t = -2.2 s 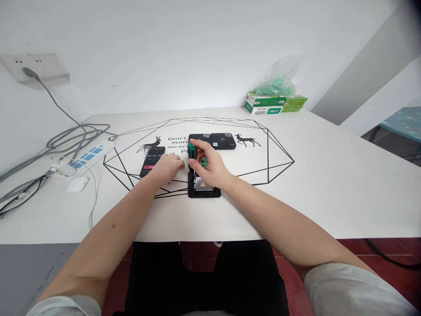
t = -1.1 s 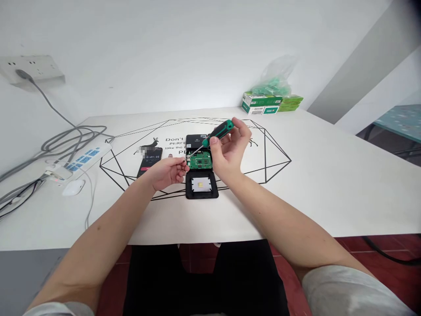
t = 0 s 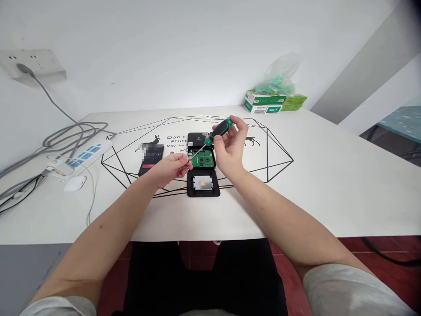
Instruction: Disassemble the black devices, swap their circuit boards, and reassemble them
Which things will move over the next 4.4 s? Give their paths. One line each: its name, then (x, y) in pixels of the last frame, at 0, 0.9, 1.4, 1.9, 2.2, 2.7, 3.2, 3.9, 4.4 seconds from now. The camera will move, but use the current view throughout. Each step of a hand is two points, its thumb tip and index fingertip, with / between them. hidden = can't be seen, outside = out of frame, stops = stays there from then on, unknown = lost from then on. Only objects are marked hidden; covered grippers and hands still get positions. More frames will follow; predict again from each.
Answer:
green and black screwdriver: (216, 133) (192, 161) (197, 155) (194, 160) (196, 164) (193, 163) (197, 161) (195, 161) (200, 159)
left hand: (192, 159)/(187, 166) (195, 188)/(194, 190) (193, 186)/(196, 187) (192, 185)/(196, 189) (192, 187)/(195, 189) (191, 187)/(196, 189) (190, 168)/(189, 157) stops
right hand: (213, 138)/(230, 115) (192, 167)/(186, 149) (195, 162)/(192, 141) (192, 167)/(190, 150) (187, 169)/(188, 152) (194, 163)/(188, 154) (196, 162)/(195, 152) (201, 157)/(194, 152) (190, 162)/(201, 154)

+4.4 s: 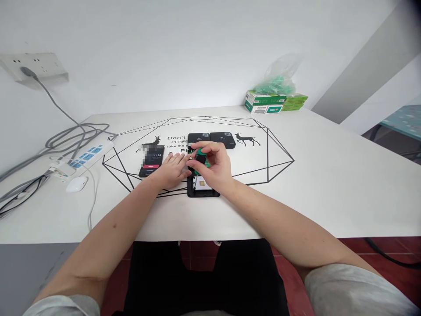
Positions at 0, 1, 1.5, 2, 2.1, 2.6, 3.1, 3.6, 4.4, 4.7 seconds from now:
green and black screwdriver: (199, 160) (198, 160) (196, 160) (195, 160) (194, 161) (193, 163) (189, 161) (214, 137) (214, 137) (209, 140)
right hand: (190, 162)/(201, 154) (189, 162)/(199, 153) (191, 160)/(192, 152) (191, 162)/(191, 151) (199, 157)/(191, 150) (195, 159)/(188, 150) (184, 168)/(182, 152) (209, 139)/(218, 120) (208, 139)/(215, 119) (201, 144)/(205, 123)

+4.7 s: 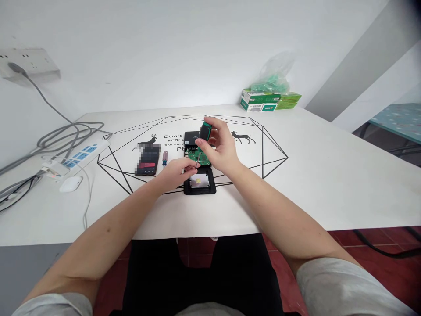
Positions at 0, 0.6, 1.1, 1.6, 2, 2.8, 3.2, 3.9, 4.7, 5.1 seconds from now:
green and black screwdriver: (204, 137) (207, 150) (213, 147) (208, 150) (209, 153) (212, 149) (208, 152) (207, 150) (209, 150) (214, 151)
left hand: (195, 170)/(198, 170) (208, 178)/(209, 179) (207, 179)/(211, 177) (206, 179)/(208, 180) (198, 170)/(204, 171) (186, 166)/(178, 152) (187, 168)/(178, 152) (187, 168)/(179, 153) (186, 168)/(176, 153) (186, 168)/(181, 153)
right hand: (196, 141)/(200, 120) (209, 152)/(200, 142) (207, 152)/(203, 140) (209, 149)/(198, 139) (210, 142)/(208, 141) (208, 139)/(212, 137) (215, 140)/(203, 139) (210, 140)/(204, 138) (203, 145)/(206, 141) (206, 143)/(212, 144)

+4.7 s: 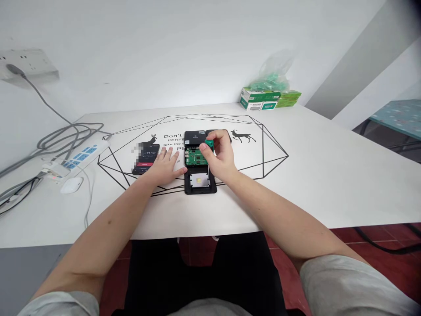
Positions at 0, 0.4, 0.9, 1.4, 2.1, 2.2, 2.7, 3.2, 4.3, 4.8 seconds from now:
green and black screwdriver: (209, 149) (215, 150) (210, 150) (209, 152) (206, 152) (207, 151) (210, 148) (211, 153) hidden (228, 151)
black device cover with metal plate and label: (200, 180) (200, 180) (200, 180) (200, 180) (200, 180) (200, 180) (200, 180) (200, 180) (202, 170) (155, 138)
black device case with green circuit board: (198, 156) (198, 156) (198, 156) (198, 156) (198, 156) (198, 156) (198, 156) (198, 156) (198, 153) (199, 165)
left hand: (186, 167)/(176, 152) (186, 168)/(181, 153) (186, 167)/(180, 153) (186, 168)/(181, 153) (185, 167)/(180, 154) (186, 167)/(180, 154) (186, 167)/(181, 153) (186, 168)/(181, 154) (201, 176)/(196, 170) (148, 131)/(152, 135)
right hand: (203, 144)/(206, 141) (206, 142)/(212, 143) (209, 140)/(207, 140) (208, 140)/(201, 139) (210, 141)/(201, 139) (209, 140)/(204, 138) (202, 145)/(208, 139) (204, 148)/(207, 144) (204, 155)/(204, 155) (211, 177)/(213, 178)

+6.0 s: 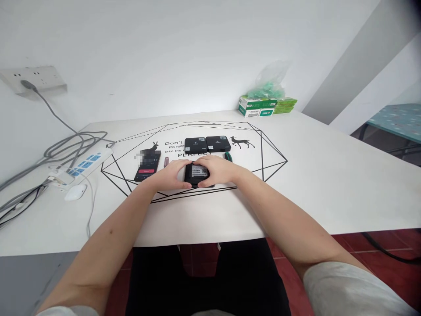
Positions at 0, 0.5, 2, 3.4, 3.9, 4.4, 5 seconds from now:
left hand: (192, 188)/(193, 164) (192, 183)/(193, 168) (182, 166)/(183, 160) (182, 163)/(183, 166) (186, 163)/(187, 167) (179, 164)/(183, 167) (179, 165)/(179, 170)
right hand: (199, 186)/(192, 168) (201, 184)/(195, 165) (208, 180)/(204, 164) (207, 182)/(210, 172) stops

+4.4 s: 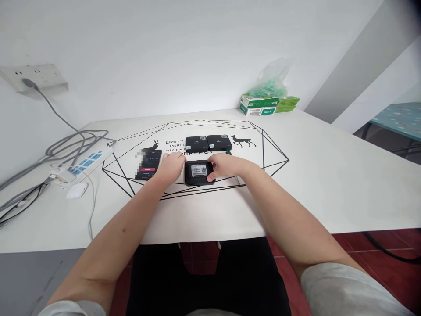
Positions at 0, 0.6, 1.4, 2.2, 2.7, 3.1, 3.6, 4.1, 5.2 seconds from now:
left hand: (180, 163)/(185, 165) (180, 164)/(180, 168) (180, 165)/(181, 169) (182, 167)/(180, 172) (189, 169)/(186, 172) (192, 174)/(189, 176) (184, 168)/(187, 170) (180, 165)/(179, 169) (190, 162)/(190, 169)
right hand: (208, 181)/(209, 171) (208, 181)/(209, 171) (199, 178)/(193, 152) (200, 191)/(192, 157) (200, 190)/(192, 158) (200, 190)/(192, 159) (201, 190)/(192, 159) (199, 186)/(192, 156) (198, 164)/(197, 168)

